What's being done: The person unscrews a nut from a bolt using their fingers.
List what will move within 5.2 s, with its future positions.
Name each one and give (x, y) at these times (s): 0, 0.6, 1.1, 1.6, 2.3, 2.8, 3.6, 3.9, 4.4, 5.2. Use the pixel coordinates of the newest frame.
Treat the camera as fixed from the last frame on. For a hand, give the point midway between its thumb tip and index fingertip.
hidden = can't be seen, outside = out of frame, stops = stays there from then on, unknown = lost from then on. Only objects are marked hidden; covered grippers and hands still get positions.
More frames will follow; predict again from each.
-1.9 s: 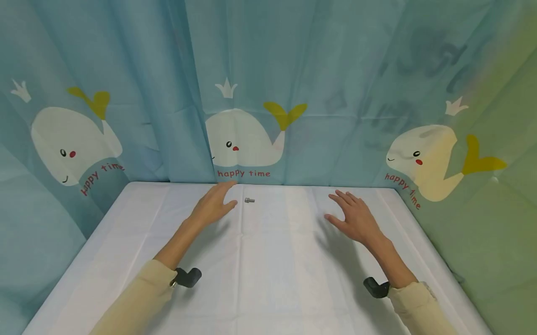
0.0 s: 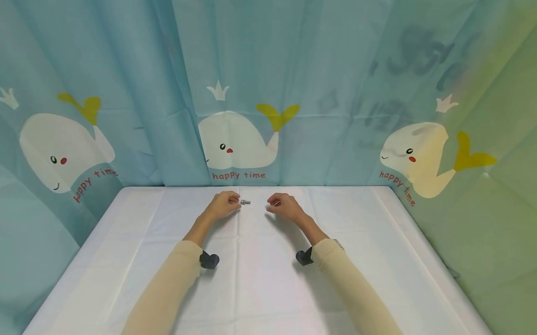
small silver bolt: (245, 202) (245, 202) (246, 202) (246, 201) (248, 197) (253, 198) (267, 203) (273, 206) (283, 210) (291, 217)
small silver nut: (245, 202) (245, 202) (245, 202) (245, 201) (247, 197) (252, 198) (267, 203) (272, 206) (281, 210) (289, 217)
left hand: (239, 202) (241, 201) (241, 201) (241, 202) (245, 197) (250, 199) (264, 204) (269, 207) (278, 211) (287, 220)
right hand: (267, 206) (255, 204) (250, 203) (249, 202) (251, 198) (256, 199) (270, 205) (275, 208) (286, 211) (294, 220)

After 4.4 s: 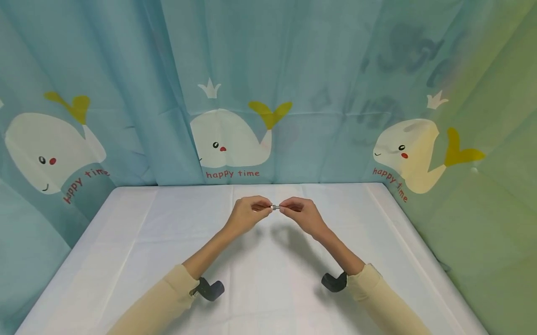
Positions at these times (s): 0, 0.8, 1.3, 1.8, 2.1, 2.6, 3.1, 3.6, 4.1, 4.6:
small silver bolt: (276, 207) (284, 215) (285, 217) (280, 216) stops
small silver nut: (274, 207) (282, 215) stops
left hand: (272, 209) (280, 218) stops
right hand: (279, 209) (287, 218) (288, 220) (280, 218) stops

